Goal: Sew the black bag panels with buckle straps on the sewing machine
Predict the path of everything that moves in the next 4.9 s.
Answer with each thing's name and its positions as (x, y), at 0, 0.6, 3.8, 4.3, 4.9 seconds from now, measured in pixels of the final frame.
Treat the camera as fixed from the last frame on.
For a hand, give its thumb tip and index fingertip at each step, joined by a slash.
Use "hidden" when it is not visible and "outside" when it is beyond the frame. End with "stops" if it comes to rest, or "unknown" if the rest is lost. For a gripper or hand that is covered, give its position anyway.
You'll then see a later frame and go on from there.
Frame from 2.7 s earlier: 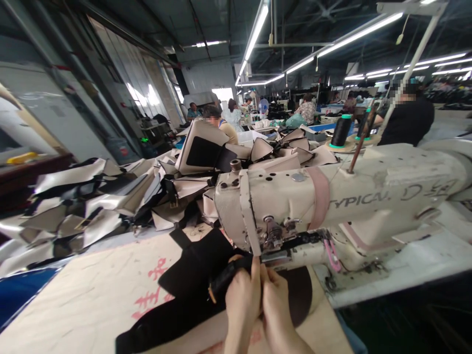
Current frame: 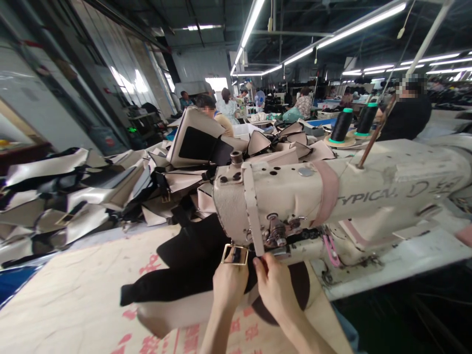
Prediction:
black bag panel with buckle strap: (192, 273) (194, 263) (160, 254) outside outside
left hand: (243, 257)/(248, 250) (239, 246)/(244, 249) (189, 281)/(210, 255) unknown
right hand: (256, 258)/(257, 268) (254, 259)/(257, 280) (243, 276)/(241, 273) outside (279, 334)/(254, 307)

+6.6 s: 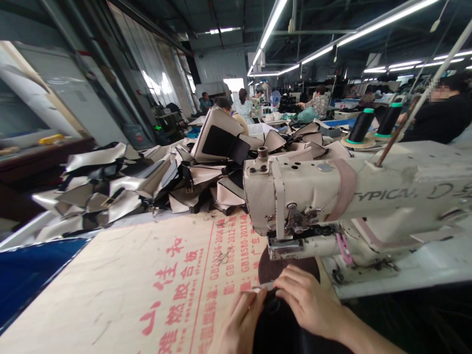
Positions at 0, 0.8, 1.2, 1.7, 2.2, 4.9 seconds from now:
black bag panel with buckle strap: (279, 326) (280, 317) (286, 309) (289, 313) (293, 316) (221, 281)
left hand: (254, 315)/(270, 293) (258, 263)/(260, 272) (265, 284)/(269, 268) (267, 290)/(274, 278) (274, 286)/(275, 287) (272, 243)/(263, 246)
right hand: (279, 293)/(275, 299) (280, 268)/(273, 274) (285, 271)/(286, 283) (283, 278)/(272, 272) (287, 279)/(284, 283) (277, 250)/(266, 260)

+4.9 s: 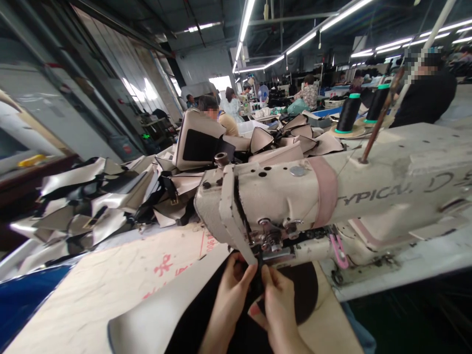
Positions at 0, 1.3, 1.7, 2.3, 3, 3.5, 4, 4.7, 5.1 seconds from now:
black bag panel with buckle strap: (199, 317) (196, 310) (194, 314) (193, 312) (196, 317) (193, 318) (192, 326) (197, 309) (195, 310)
left hand: (257, 261)/(250, 264) (254, 255)/(245, 263) (254, 253)/(245, 265) (253, 252)/(247, 261) stops
right hand: (265, 266)/(255, 278) (262, 262)/(255, 279) (260, 262)/(253, 275) (260, 260)/(254, 277) (410, 265)/(414, 243) (408, 263)/(412, 244) (271, 281)/(269, 274) (263, 257)/(255, 273) (260, 268)/(262, 283)

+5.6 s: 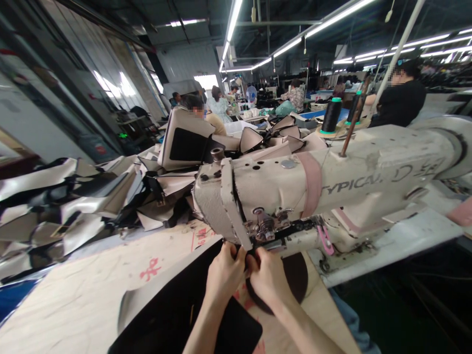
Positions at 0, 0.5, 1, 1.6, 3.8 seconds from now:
black bag panel with buckle strap: (188, 310) (189, 305) (190, 306) (188, 308) (201, 329)
left hand: (242, 248)/(237, 258) (240, 247)/(236, 255) (241, 248)/(234, 256) (239, 244)/(238, 242) (198, 323)/(191, 319)
right hand: (251, 259)/(252, 265) (250, 257)/(252, 273) (253, 257)/(255, 274) (293, 258)/(285, 261) unknown

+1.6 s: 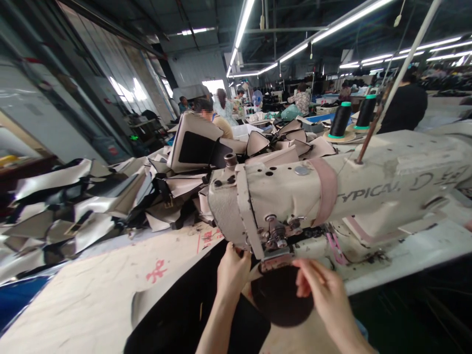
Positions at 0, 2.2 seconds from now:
black bag panel with buckle strap: (195, 313) (207, 335)
left hand: (246, 248)/(245, 246) (206, 329)/(198, 324)

